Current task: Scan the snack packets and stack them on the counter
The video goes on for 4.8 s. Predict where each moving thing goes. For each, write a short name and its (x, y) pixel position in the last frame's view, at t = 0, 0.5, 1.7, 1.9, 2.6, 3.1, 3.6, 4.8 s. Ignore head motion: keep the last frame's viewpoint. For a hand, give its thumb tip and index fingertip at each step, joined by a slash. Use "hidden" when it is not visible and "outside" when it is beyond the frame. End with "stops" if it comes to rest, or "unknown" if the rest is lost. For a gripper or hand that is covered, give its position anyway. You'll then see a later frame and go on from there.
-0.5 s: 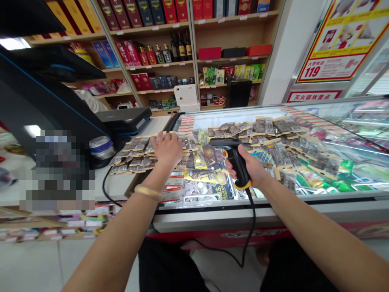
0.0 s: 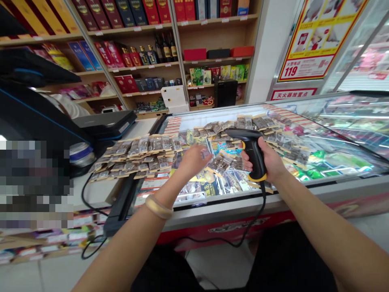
black and yellow barcode scanner: (253, 151) (265, 153) (249, 165) (246, 167) (213, 171) (211, 170) (278, 165) (286, 183)
clear snack packet with tan edges: (207, 152) (213, 151) (207, 146) (198, 143) (174, 168) (174, 162) stops
clear snack packet with tan edges: hidden hidden hidden hidden hidden hidden (242, 163) (225, 152)
left hand: (211, 155)/(208, 152) (215, 150)/(210, 152) (205, 146)/(206, 143) (194, 145)/(189, 135) (187, 182)/(186, 168) (187, 170)/(181, 155) (235, 165)/(234, 154) (225, 153)/(224, 151)
right hand: (255, 134)/(244, 148) (271, 134)/(255, 148) (245, 148)/(234, 160) (242, 149)/(231, 159) (207, 152)/(199, 165) (208, 150)/(201, 166) (283, 146)/(264, 158) (283, 172)/(268, 180)

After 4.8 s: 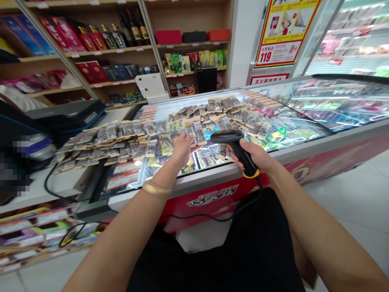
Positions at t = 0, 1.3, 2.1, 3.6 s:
black and yellow barcode scanner: (240, 151) (190, 152) (202, 146) (272, 147)
clear snack packet with tan edges: (195, 134) (149, 153) (150, 147) (150, 147)
left hand: (195, 135)/(195, 133) (151, 161)/(142, 156) (164, 146)/(159, 137) (199, 141)/(200, 141)
right hand: (235, 141)/(229, 152) (185, 134)/(177, 149) (201, 127)/(190, 142) (274, 129)/(258, 142)

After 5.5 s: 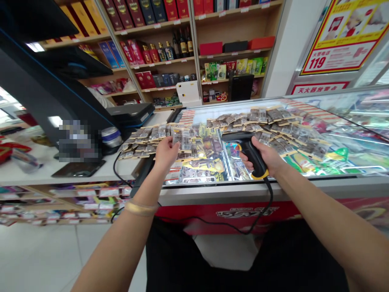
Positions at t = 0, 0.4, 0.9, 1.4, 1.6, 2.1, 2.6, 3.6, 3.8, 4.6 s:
black and yellow barcode scanner: (250, 152) (239, 157) (238, 157) (252, 153) (289, 148) (304, 150) (304, 147) (290, 148) (289, 149) (236, 149)
clear snack packet with tan edges: hidden hidden hidden hidden hidden (258, 139) (264, 141) (245, 125) (245, 124) (171, 147)
right hand: (247, 136)/(237, 149) (233, 141)/(224, 153) (233, 141)/(223, 154) (250, 135)/(238, 149) (291, 129)/(273, 141) (308, 132)/(285, 143) (309, 129)/(288, 140) (289, 131)/(273, 143) (289, 131)/(274, 144) (234, 132)/(225, 145)

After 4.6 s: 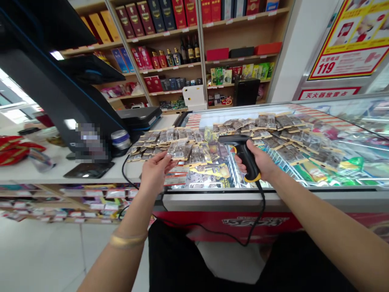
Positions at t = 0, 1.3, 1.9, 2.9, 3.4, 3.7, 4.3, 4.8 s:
black and yellow barcode scanner: (245, 155) (337, 147) (365, 152) (299, 149) (270, 153) (270, 154) (244, 147) (239, 151)
clear snack packet with tan edges: hidden hidden (313, 137) (237, 136) (231, 137) (227, 138) (181, 129) (172, 139)
left hand: (171, 156)/(169, 152) (258, 148)/(256, 142) (334, 163)/(318, 149) (238, 135)/(234, 134) unknown
right hand: (243, 137)/(234, 150) (348, 128)/(321, 141) (383, 132)/(348, 142) (300, 130)/(283, 143) (266, 136)/(255, 149) (266, 137)/(256, 150) (241, 132)/(234, 145) (239, 134)/(228, 146)

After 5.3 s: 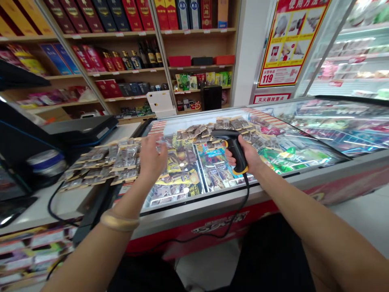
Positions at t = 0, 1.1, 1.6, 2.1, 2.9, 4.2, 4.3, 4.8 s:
black and yellow barcode scanner: (235, 148) (247, 147) (246, 155) (242, 159) (238, 157) (185, 154) (190, 148) (225, 131)
clear snack packet with tan edges: hidden (210, 146) (197, 146) (195, 147) hidden (111, 158) (113, 159) (123, 167)
left hand: (164, 144)/(165, 136) (210, 148)/(211, 146) (196, 149)/(195, 151) (196, 149)/(192, 150) unknown
right hand: (236, 132)/(225, 144) (251, 133)/(238, 144) (243, 140)/(233, 151) (236, 146)/(228, 158) (236, 144)/(228, 156) (183, 138)/(176, 151) (188, 133)/(179, 146) (227, 117)/(215, 127)

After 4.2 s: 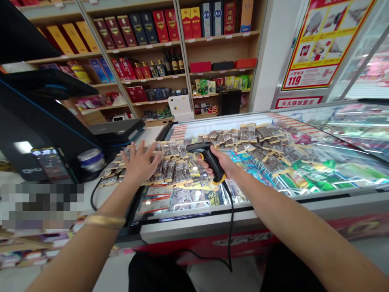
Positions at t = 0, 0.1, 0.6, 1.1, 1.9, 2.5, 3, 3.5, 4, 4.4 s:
black and yellow barcode scanner: (210, 159) (216, 153) (254, 138) (250, 140) (246, 149) (243, 153) (230, 146) (204, 154) (210, 156) (210, 157)
clear snack packet with tan edges: (143, 158) (145, 160) (153, 168) stops
clear snack packet with tan edges: hidden hidden (220, 137) (217, 137) (207, 142) (204, 143) (176, 130) (129, 150) (136, 148) (144, 149)
left hand: (161, 152)/(157, 143) (162, 146)/(159, 137) (222, 141)/(220, 136) (215, 135)/(218, 132) (208, 147)/(204, 143) (204, 148)/(201, 143) (174, 136)/(169, 125) (129, 151)/(126, 146) (129, 147)/(132, 142) (138, 147)/(140, 143)
right hand: (209, 142)/(201, 156) (214, 137)/(205, 150) (257, 122)/(242, 133) (253, 123)/(238, 134) (243, 132)/(234, 146) (236, 139)/(233, 153) (228, 132)/(221, 145) (201, 137)/(194, 151) (206, 141)/(199, 155) (206, 141)/(201, 155)

